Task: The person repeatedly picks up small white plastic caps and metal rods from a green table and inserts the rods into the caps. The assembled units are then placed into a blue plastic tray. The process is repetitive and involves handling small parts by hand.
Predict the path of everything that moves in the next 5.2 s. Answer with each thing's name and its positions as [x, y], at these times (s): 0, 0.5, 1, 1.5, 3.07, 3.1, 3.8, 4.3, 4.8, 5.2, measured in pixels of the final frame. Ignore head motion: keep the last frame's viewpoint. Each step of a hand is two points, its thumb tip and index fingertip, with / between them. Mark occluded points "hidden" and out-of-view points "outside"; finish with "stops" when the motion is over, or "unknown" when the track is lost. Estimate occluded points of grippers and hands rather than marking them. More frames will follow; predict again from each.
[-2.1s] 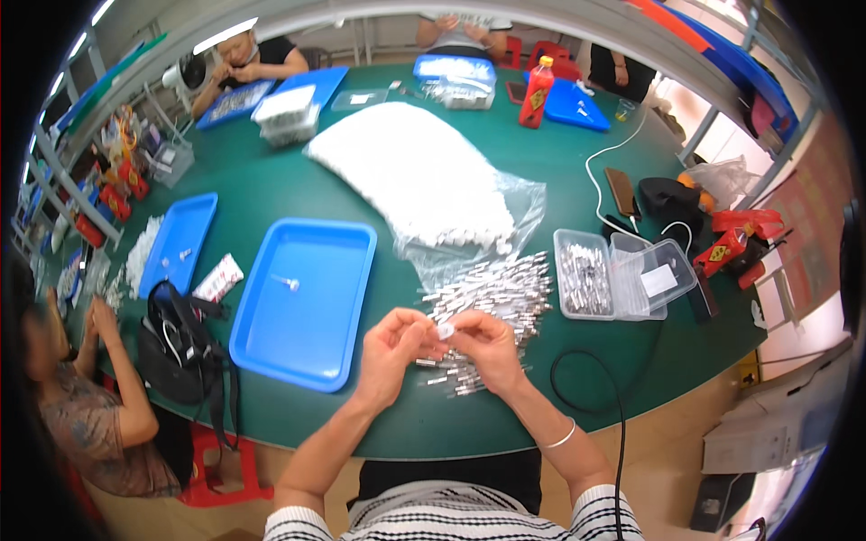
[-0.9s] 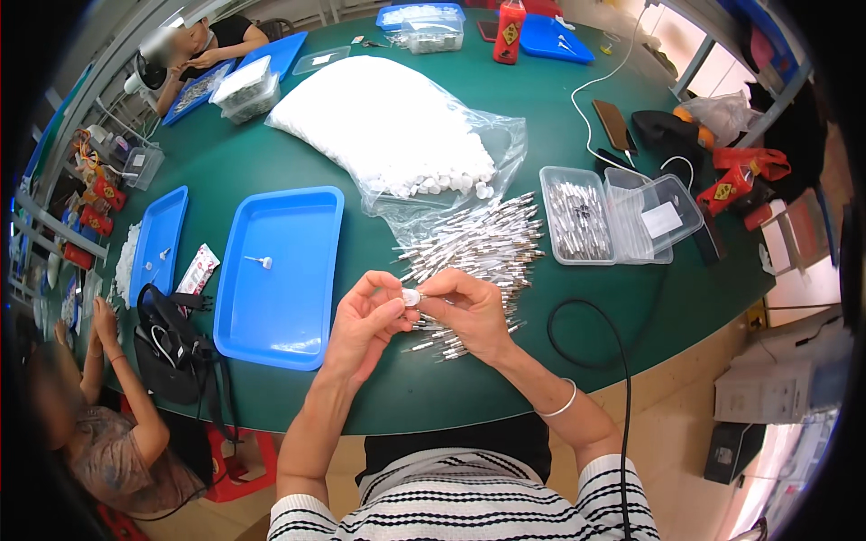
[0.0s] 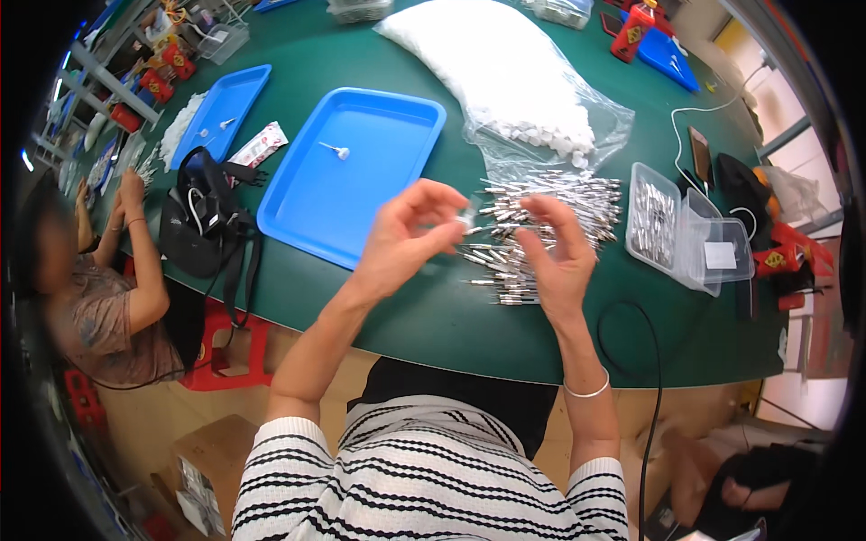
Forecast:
white cap with metal rod assembled: [465, 219] [324, 182] stops
thin metal rod: hidden [474, 232] [473, 199] [607, 204] [545, 215] [545, 216] [548, 218] [537, 222] [536, 225] [525, 229]
left hand: [452, 221]/[456, 202] [452, 220]/[454, 212] [453, 217]/[450, 209] [517, 162]/[516, 156] [491, 221]/[500, 212] [490, 221]/[500, 213] [499, 228]/[504, 217] [500, 222]/[502, 220] [496, 219]/[501, 223] [489, 223]/[489, 227]
right hand: [522, 229]/[532, 203] [589, 209]/[590, 189] [556, 214]/[553, 198] [593, 206]/[586, 200] [544, 217]/[540, 212] [544, 216]/[541, 212] [541, 221]/[541, 212] [529, 226]/[531, 213] [526, 230]/[527, 214] [517, 235]/[514, 223]

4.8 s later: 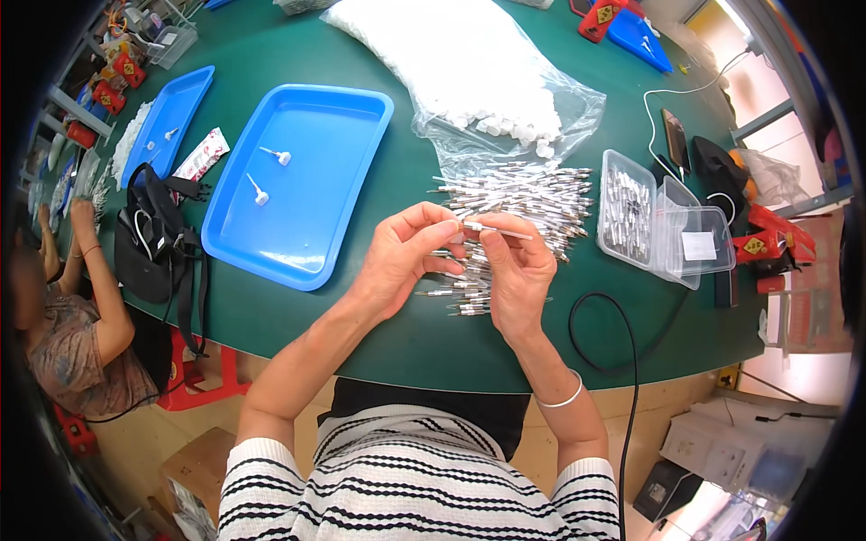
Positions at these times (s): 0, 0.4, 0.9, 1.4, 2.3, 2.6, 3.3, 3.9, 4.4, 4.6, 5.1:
small white plastic cap: [457, 227] [447, 237] [443, 224] [454, 229] [452, 236] [453, 236] [451, 239] stops
left hand: [450, 226]/[456, 229] [443, 230]/[443, 234] [435, 220]/[450, 211] [445, 233]/[453, 217] [440, 226]/[455, 220] [442, 227]/[455, 221] [439, 228]/[454, 226] stops
right hand: [485, 237]/[486, 218] [475, 242]/[472, 229] [496, 227]/[491, 220] [494, 230]/[492, 222] [488, 231]/[491, 230] [486, 233]/[489, 231] [483, 235]/[487, 233] stops

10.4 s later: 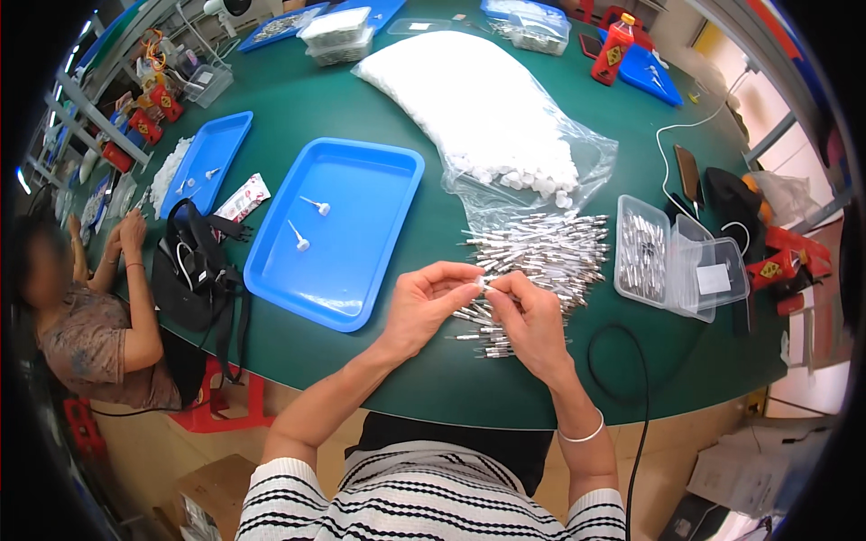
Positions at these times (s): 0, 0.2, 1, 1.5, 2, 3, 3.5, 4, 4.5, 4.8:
left hand: [473, 291]/[478, 273] [473, 294]/[479, 277] [472, 294]/[474, 274] [472, 299]/[475, 284] [472, 300]/[479, 289] [469, 293]/[478, 286] [474, 298]/[474, 296] [469, 286]/[467, 279] [471, 287]/[471, 282] [467, 285]/[472, 286]
right hand: [492, 297]/[494, 297] [490, 298]/[492, 301] [488, 297]/[486, 301] [488, 299]/[483, 303] [490, 300]/[484, 303] [489, 298]/[475, 292] [488, 308]/[483, 309] [492, 295]/[492, 283] stops

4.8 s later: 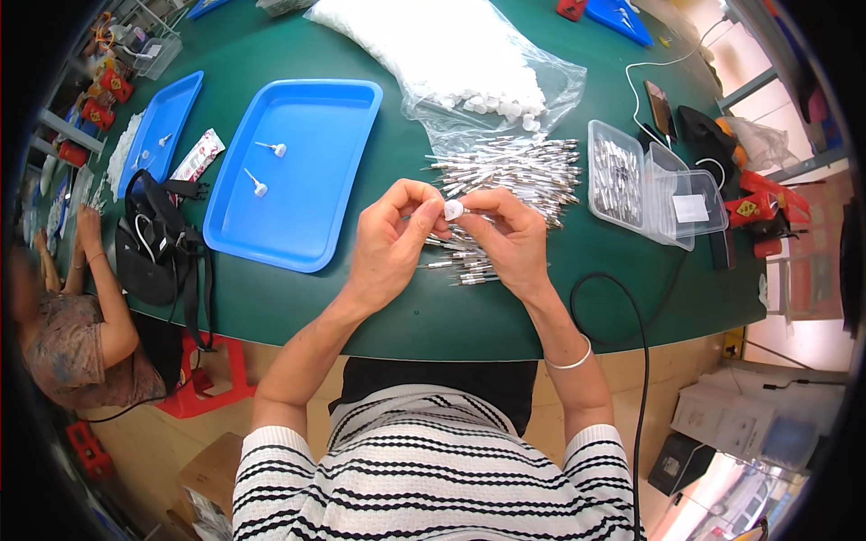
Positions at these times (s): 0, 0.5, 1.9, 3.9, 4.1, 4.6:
small white plastic cap: [453, 210] [453, 210] [449, 215] [289, 142] stops
left hand: [436, 204]/[441, 205] [436, 206]/[429, 202] [431, 206]/[432, 213] [424, 165]/[419, 161] [401, 176]/[393, 173] [458, 159]/[459, 164]
right hand: [460, 218]/[460, 205] [460, 219]/[460, 207] [458, 222]/[459, 211] [550, 169]/[548, 149] [492, 191]/[486, 174] [508, 176]/[499, 167]

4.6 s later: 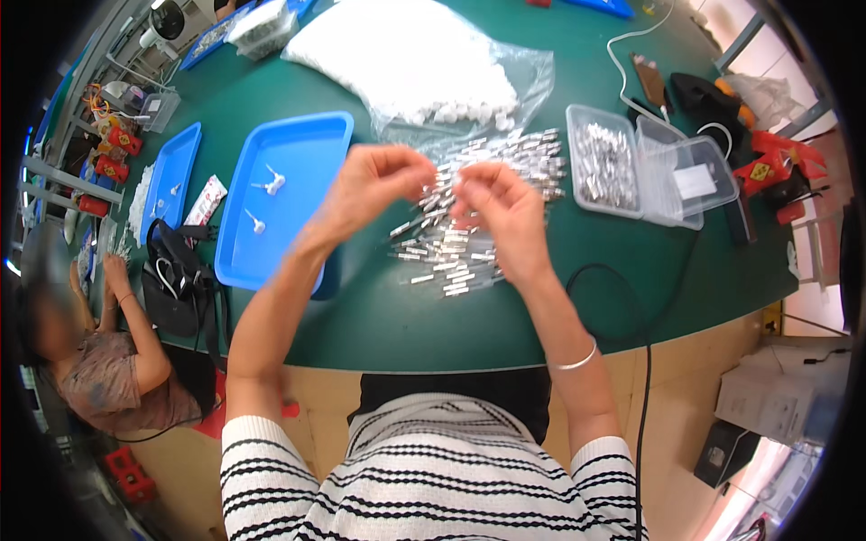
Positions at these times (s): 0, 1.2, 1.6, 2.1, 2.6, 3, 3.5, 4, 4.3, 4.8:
thin metal rod: hidden hidden [528, 160] [513, 160] [472, 187] [470, 189] [473, 189] [469, 190] [464, 197] [459, 199]
small white plastic cap: hidden hidden hidden [420, 137] [436, 210] [431, 210] [434, 209] [419, 207] stops
left hand: [421, 174]/[426, 179] [425, 222]/[418, 214] [420, 122]/[416, 121] [423, 146]/[419, 138] [424, 211]/[439, 195] [417, 210]/[429, 197] [423, 213]/[431, 192] [410, 208]/[419, 193] [421, 210]/[427, 198] [417, 207]/[420, 205]
right hand: [473, 183]/[465, 175] [440, 210]/[434, 209] [545, 155]/[530, 154] [507, 160]/[499, 156] [470, 186]/[462, 185] [466, 191]/[459, 186] [469, 191]/[462, 183] [464, 196]/[456, 182] [458, 203]/[451, 185] [452, 207]/[446, 187]

